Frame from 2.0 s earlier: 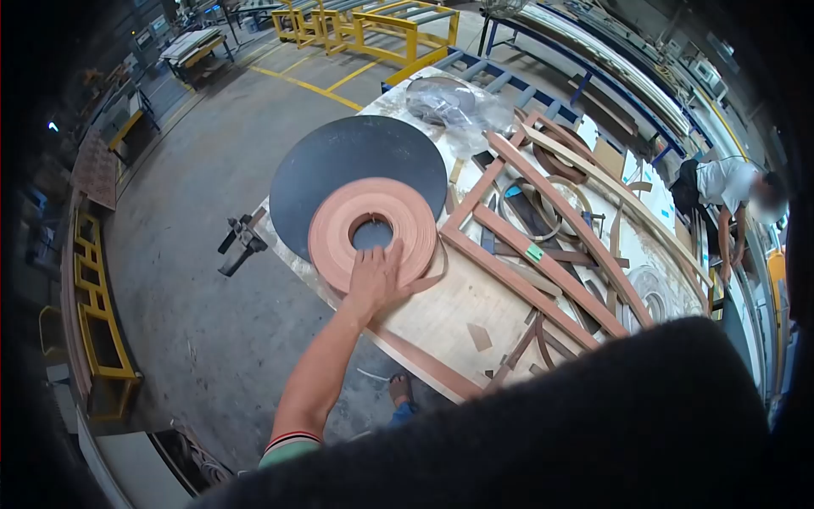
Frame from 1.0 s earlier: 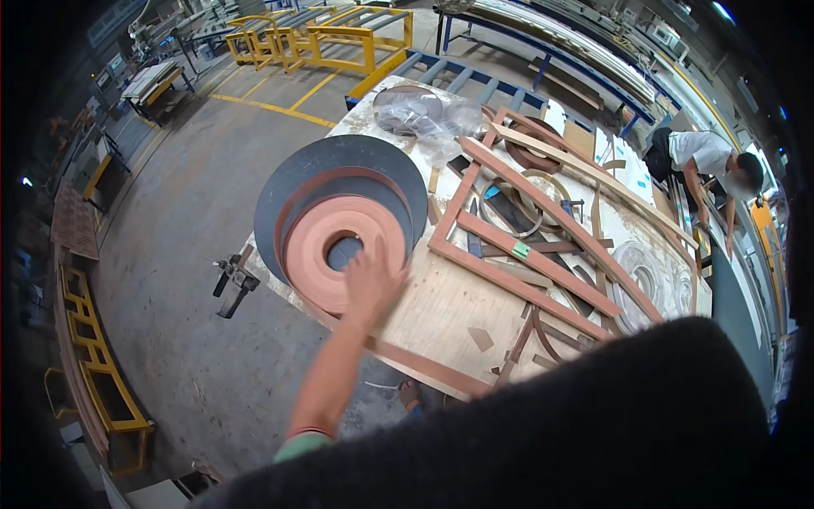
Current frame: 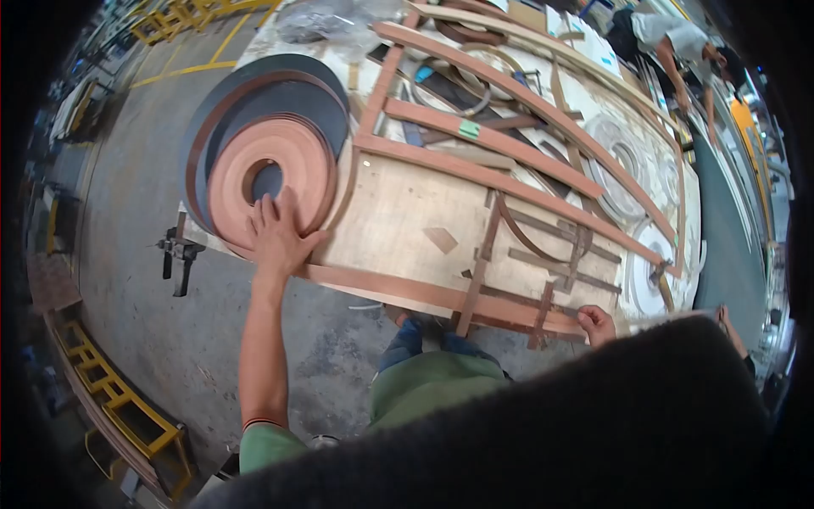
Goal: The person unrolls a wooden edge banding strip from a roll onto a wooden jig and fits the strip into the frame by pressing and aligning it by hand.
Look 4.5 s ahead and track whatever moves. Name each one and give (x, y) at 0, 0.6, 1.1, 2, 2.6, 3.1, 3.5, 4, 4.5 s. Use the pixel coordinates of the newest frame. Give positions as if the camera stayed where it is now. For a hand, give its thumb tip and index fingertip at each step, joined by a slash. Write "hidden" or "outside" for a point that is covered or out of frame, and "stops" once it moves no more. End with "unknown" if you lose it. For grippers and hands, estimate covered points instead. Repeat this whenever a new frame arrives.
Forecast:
roll of reddish-brown edge banding: (267, 183) (348, 191) (451, 251) stops
reddish-brown edge banding strip: (490, 307) (494, 309) (528, 317) (521, 313) (530, 315) stops
left hand: (318, 225)/(284, 182) (325, 198)/(309, 183) (456, 307)/(443, 290) (456, 303)/(436, 287) (508, 316)/(490, 305) (513, 318)/(501, 307) (523, 325)/(516, 311) (504, 314)/(492, 301) (522, 326)/(515, 312)
right hand: (578, 317)/(577, 314) (587, 325)/(593, 312) (595, 329)/(596, 324) (583, 330)/(591, 331) (585, 329)/(590, 333) (587, 330)/(591, 334) (596, 332)/(600, 333) (590, 333)/(591, 339) (603, 335)/(602, 338)

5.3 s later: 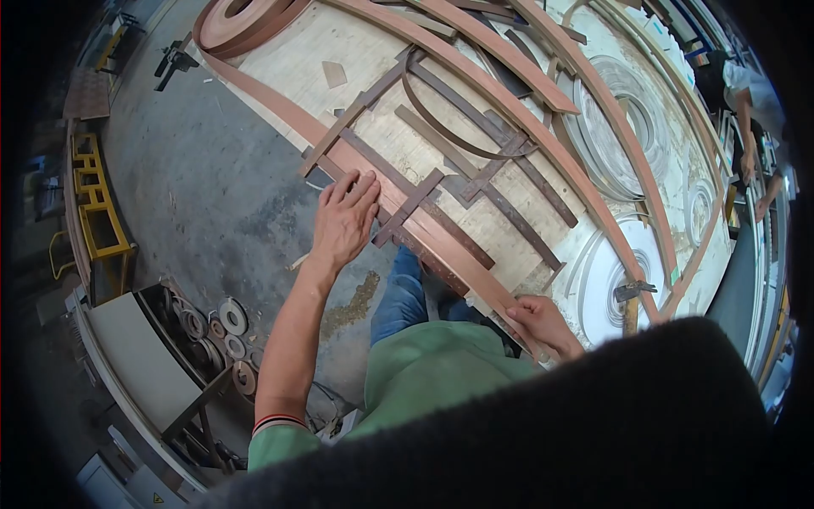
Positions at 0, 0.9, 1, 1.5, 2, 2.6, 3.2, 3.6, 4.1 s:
left hand: (373, 205)/(375, 183) (368, 205)/(372, 186) (349, 185)/(351, 166) (365, 193)/(367, 170) (338, 173)/(339, 153) (370, 208)/(375, 189) (359, 189)/(363, 169) (340, 174)/(340, 154) (367, 195)/(369, 175)
right hand: (509, 311)/(512, 319) (507, 315)/(510, 322) (508, 304)/(512, 309) (494, 299)/(499, 310) (484, 291)/(488, 297) (505, 318)/(507, 326) (494, 299)/(495, 310) (496, 299)/(496, 309) (500, 304)/(501, 316)

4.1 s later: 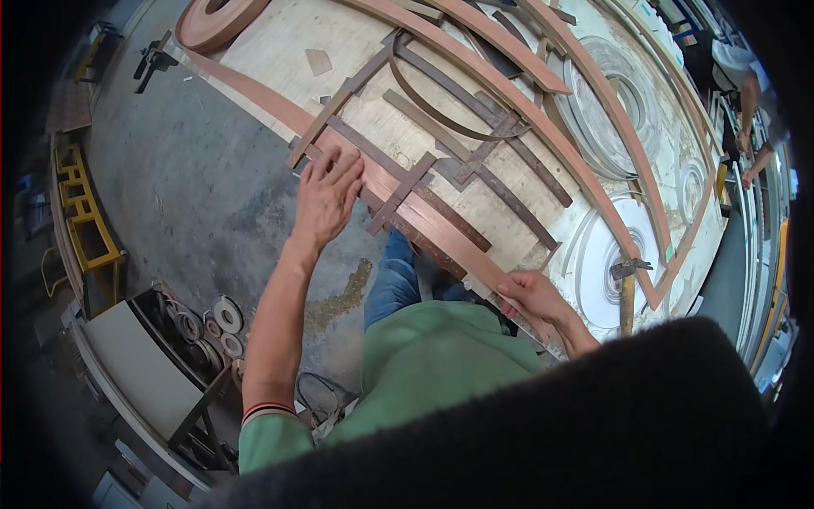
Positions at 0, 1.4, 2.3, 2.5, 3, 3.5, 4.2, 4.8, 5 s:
left hand: (358, 182)/(360, 162) (358, 191)/(360, 168) (369, 194)/(370, 171) (338, 168)/(338, 147) (355, 181)/(355, 160) (362, 190)/(363, 167) (358, 184)/(358, 163) (336, 162)/(334, 143) (347, 173)/(346, 152)
right hand: (498, 286)/(500, 298) (511, 293)/(508, 297) (509, 292)/(507, 300) (486, 270)/(485, 280) (494, 284)/(495, 295) (506, 292)/(506, 301) (496, 288)/(499, 301) (473, 266)/(477, 280) (485, 277)/(488, 290)

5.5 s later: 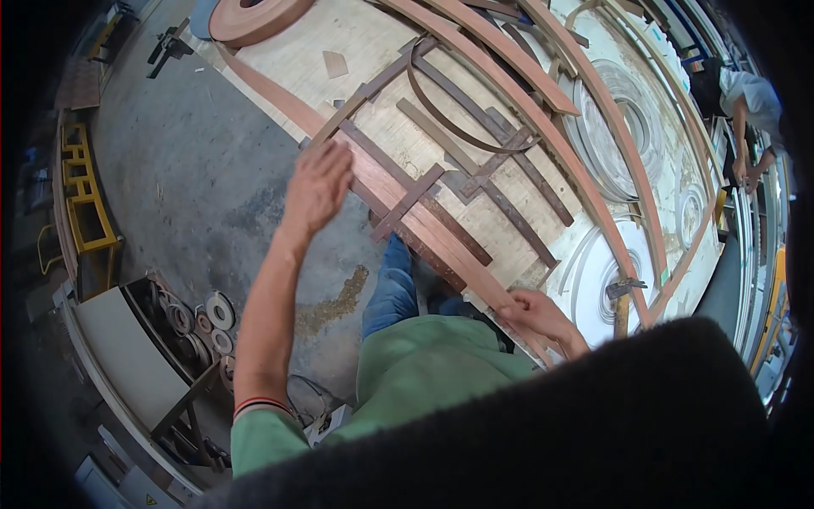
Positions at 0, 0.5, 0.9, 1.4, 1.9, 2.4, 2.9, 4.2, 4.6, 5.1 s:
left hand: (348, 174)/(348, 155) (352, 176)/(353, 156) (380, 209)/(383, 188) (349, 170)/(348, 152) (379, 207)/(382, 185) (348, 173)/(348, 152) (378, 207)/(380, 186) (376, 211)/(381, 191) (344, 173)/(341, 154) (375, 207)/(377, 188)
right hand: (504, 308)/(504, 313) (481, 288)/(483, 301) (508, 315)/(506, 325) (475, 284)/(477, 296) (507, 314)/(503, 321) (476, 285)/(478, 298) (503, 317)/(499, 322) (492, 298)/(491, 300) (477, 279)/(477, 290) (506, 310)/(505, 319)

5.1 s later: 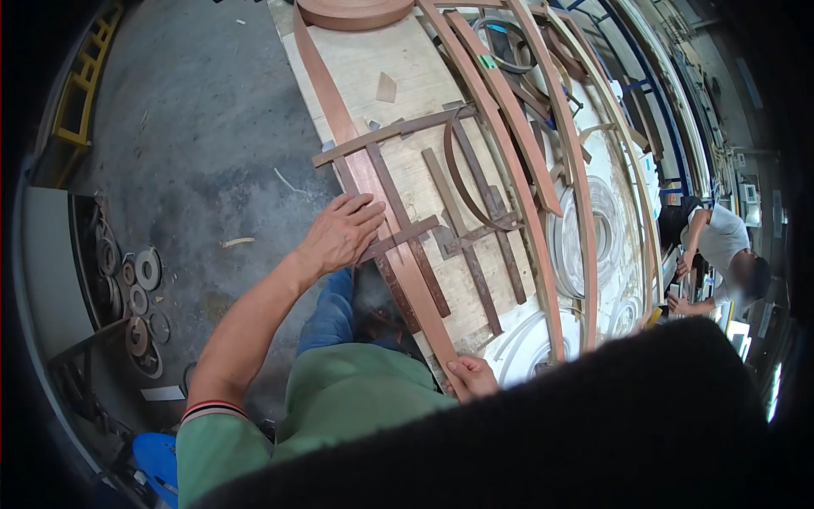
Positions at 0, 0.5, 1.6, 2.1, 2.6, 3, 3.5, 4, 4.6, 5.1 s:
left hand: (372, 232)/(379, 216) (350, 184)/(356, 166) (369, 228)/(378, 212) (356, 194)/(360, 178) (368, 225)/(373, 211) (355, 187)/(358, 172) (362, 209)/(370, 193) (370, 230)/(377, 214) (365, 216)/(369, 201) (369, 227)/(375, 214)
right hand: (448, 362)/(443, 369) (432, 325)/(430, 337) (445, 353)/(443, 356) (435, 332)/(430, 342) (448, 360)/(442, 366) (431, 323)/(428, 333) (442, 345)/(437, 352) (431, 332)/(426, 340) (438, 352)/(434, 362) (431, 327)/(426, 336)

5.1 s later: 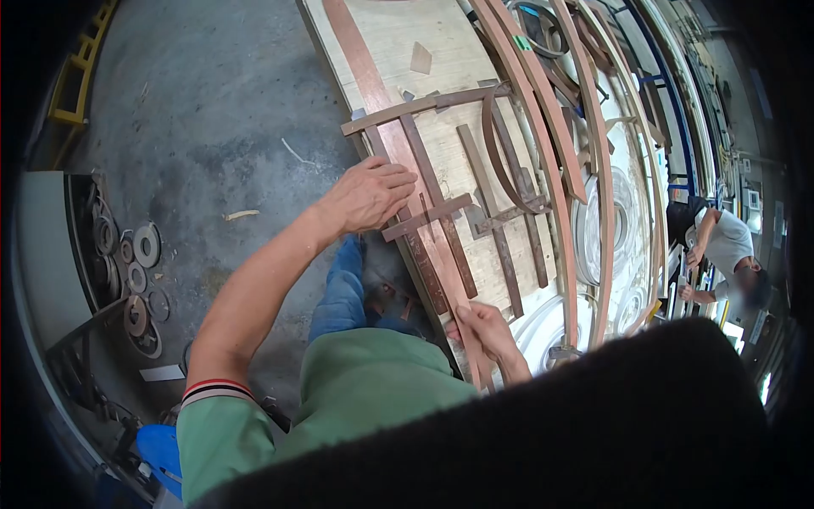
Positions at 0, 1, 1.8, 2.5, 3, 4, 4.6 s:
reddish-brown edge banding strip: (415, 204) (415, 195) (423, 206) (430, 211) (420, 197) stops
left hand: (403, 203)/(409, 189) (404, 205)/(412, 188) (413, 200)/(421, 187) (411, 212)/(424, 196) (398, 166)/(402, 144) (411, 206)/(420, 188) (391, 162)/(397, 144)
right hand: (458, 309)/(452, 317) (468, 338)/(461, 340) (468, 325)/(462, 322) (467, 305)/(460, 309) (455, 305)/(452, 316) (471, 338)/(465, 347) (461, 312)/(457, 325)

